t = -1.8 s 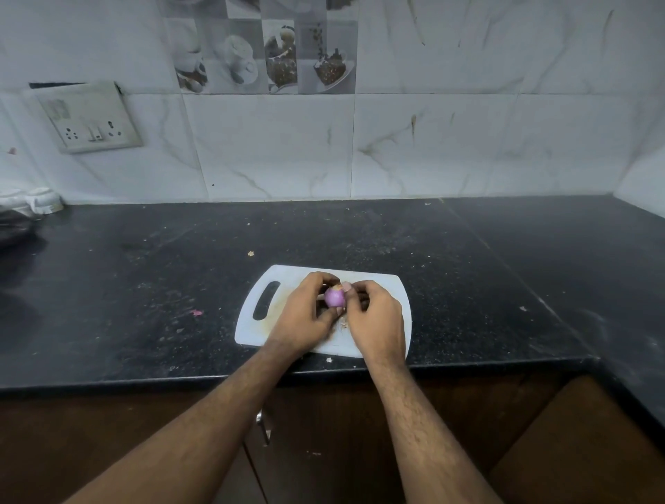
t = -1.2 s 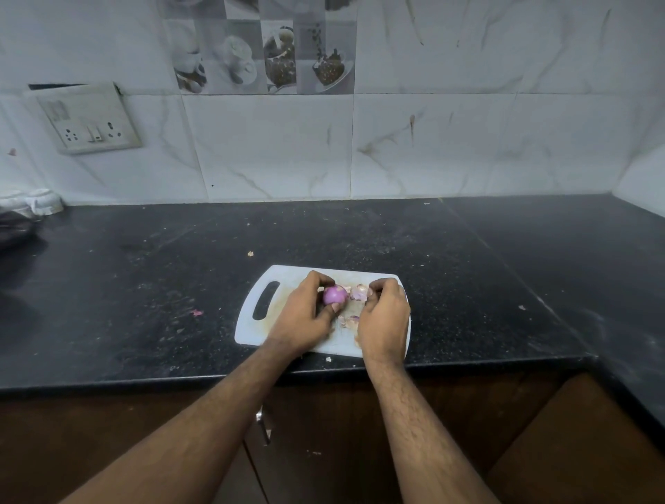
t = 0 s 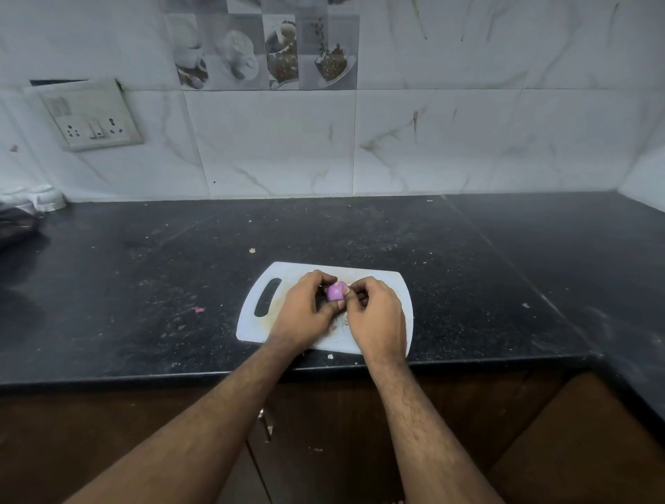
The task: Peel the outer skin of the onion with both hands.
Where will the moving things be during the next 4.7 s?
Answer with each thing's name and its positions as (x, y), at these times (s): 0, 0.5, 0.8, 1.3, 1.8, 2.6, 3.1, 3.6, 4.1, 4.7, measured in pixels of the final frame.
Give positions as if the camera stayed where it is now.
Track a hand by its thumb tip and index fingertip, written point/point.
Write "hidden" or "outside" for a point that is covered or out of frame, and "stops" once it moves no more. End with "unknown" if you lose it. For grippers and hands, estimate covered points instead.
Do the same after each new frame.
right hand: (347, 285)/(351, 291) (362, 287)/(364, 287) (368, 283)/(369, 285) (369, 288)/(370, 289) (349, 289)/(347, 286) (349, 285)/(349, 284) (358, 285)/(356, 282) (343, 291)/(350, 294) (366, 289)/(362, 275) (356, 288)/(353, 282)

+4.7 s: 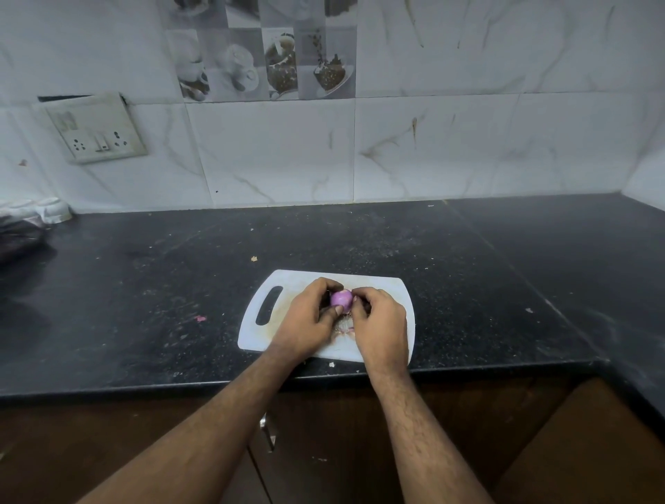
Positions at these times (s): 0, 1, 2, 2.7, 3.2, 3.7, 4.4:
left hand: (339, 305)/(340, 290) (345, 309)/(338, 286) (344, 298)/(348, 284) (347, 302)/(345, 285) (350, 299)/(346, 291) (357, 315)/(347, 285) (351, 309)/(345, 290)
right hand: (356, 295)/(354, 289) (356, 296)/(351, 292) (355, 296)/(351, 296) (360, 298)/(351, 298) (371, 288)/(364, 281) (354, 296)/(354, 294) (364, 294)/(356, 283)

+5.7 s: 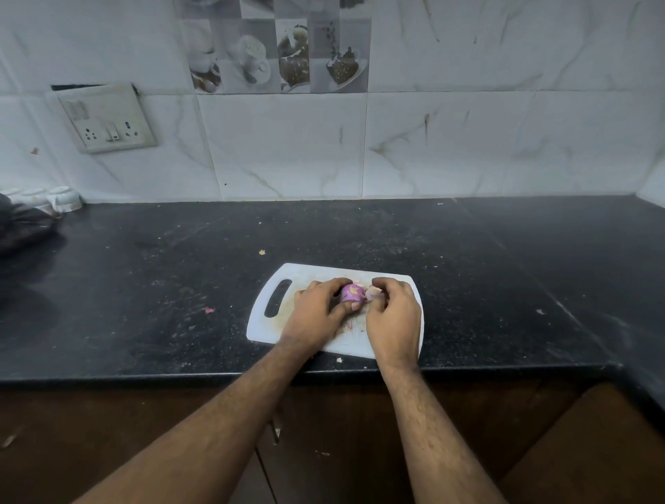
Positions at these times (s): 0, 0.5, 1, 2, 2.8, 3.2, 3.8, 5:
right hand: (381, 294)/(375, 280) (367, 290)/(366, 291) (370, 291)/(367, 292) (362, 289)/(364, 294) (374, 288)/(370, 278) (356, 294)/(359, 294) (379, 292)/(371, 282) (356, 293)/(359, 291)

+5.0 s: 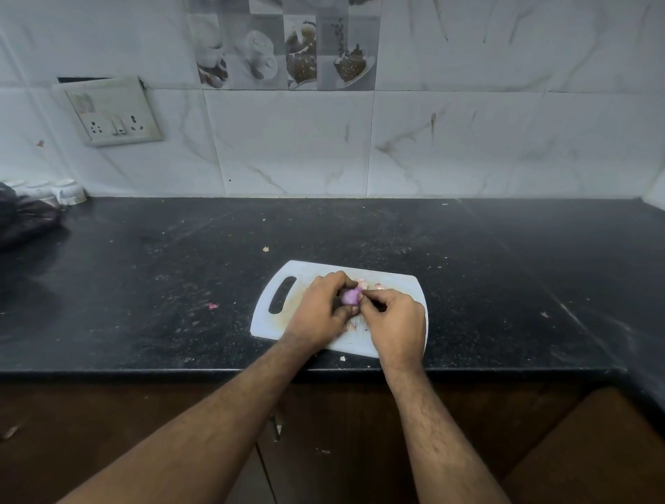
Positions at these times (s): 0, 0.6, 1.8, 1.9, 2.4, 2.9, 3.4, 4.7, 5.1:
left hand: (356, 304)/(354, 291) (359, 305)/(354, 291) (361, 302)/(346, 277) (360, 300)/(353, 282) (354, 306)/(354, 277) (360, 309)/(359, 285) stops
right hand: (360, 292)/(363, 289) (371, 296)/(373, 293) (375, 289)/(371, 287) (380, 292)/(376, 290) (371, 291)/(368, 283) (361, 287)/(363, 288) (365, 290)/(360, 295) (369, 285)/(366, 295) (362, 281)/(368, 290)

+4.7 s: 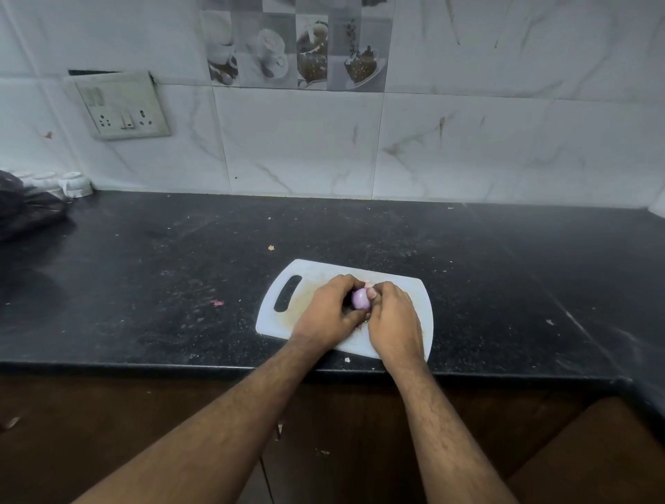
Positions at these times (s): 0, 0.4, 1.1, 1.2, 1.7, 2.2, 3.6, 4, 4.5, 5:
left hand: (369, 310)/(363, 291) (368, 306)/(363, 290) (365, 303)/(352, 291) (367, 307)/(353, 291) (367, 307)/(348, 273) (365, 303)/(354, 284) (360, 302)/(370, 282) (369, 303)/(362, 282) (368, 298)/(363, 288) (360, 302)/(368, 289)
right hand: (375, 287)/(371, 297) (368, 283)/(374, 292) (373, 289)/(367, 292) (388, 292)/(379, 286) (378, 286)/(372, 285) (368, 293)/(367, 282) (389, 288)/(386, 285) (374, 286)/(372, 287) (377, 293)/(372, 288) (385, 302)/(376, 294)

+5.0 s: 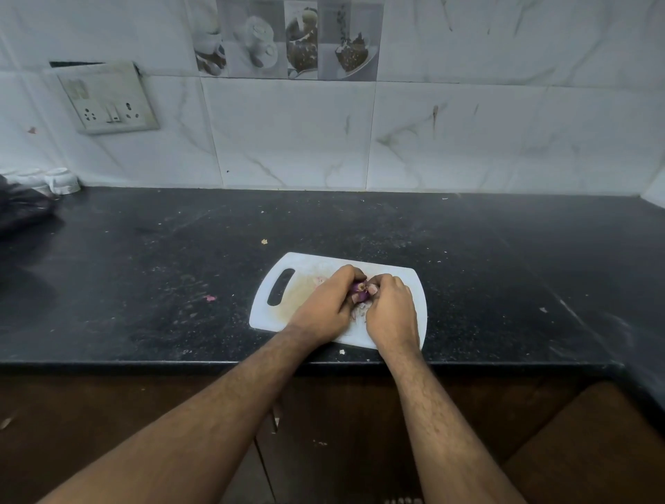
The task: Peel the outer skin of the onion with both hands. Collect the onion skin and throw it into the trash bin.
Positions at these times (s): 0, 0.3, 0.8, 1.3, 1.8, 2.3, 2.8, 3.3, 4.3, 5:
small purple onion: (359, 291) (362, 292) (359, 288) (312, 272) (314, 262) (314, 256) (311, 254) (327, 265) (326, 261) (312, 268)
pile of onion skins: (361, 313) (361, 313) (361, 313) (361, 313) (361, 313) (339, 299) (341, 308) (344, 308) (329, 303) (335, 307)
left hand: (355, 294)/(362, 281) (355, 294)/(365, 281) (358, 293)/(359, 270) (314, 275)/(307, 254) (314, 272)/(319, 251) (314, 261)/(314, 244) (314, 251)/(309, 242) (335, 277)/(327, 256) (333, 273)/(327, 247) (294, 257)/(294, 267)
right hand: (379, 293)/(371, 285) (385, 286)/(378, 282) (397, 301)/(382, 270) (376, 272)/(372, 277) (398, 259)/(401, 263) (376, 245)/(354, 259) (331, 277)/(318, 297) (347, 296)/(361, 282) (343, 280)/(329, 279) (355, 275)/(338, 280)

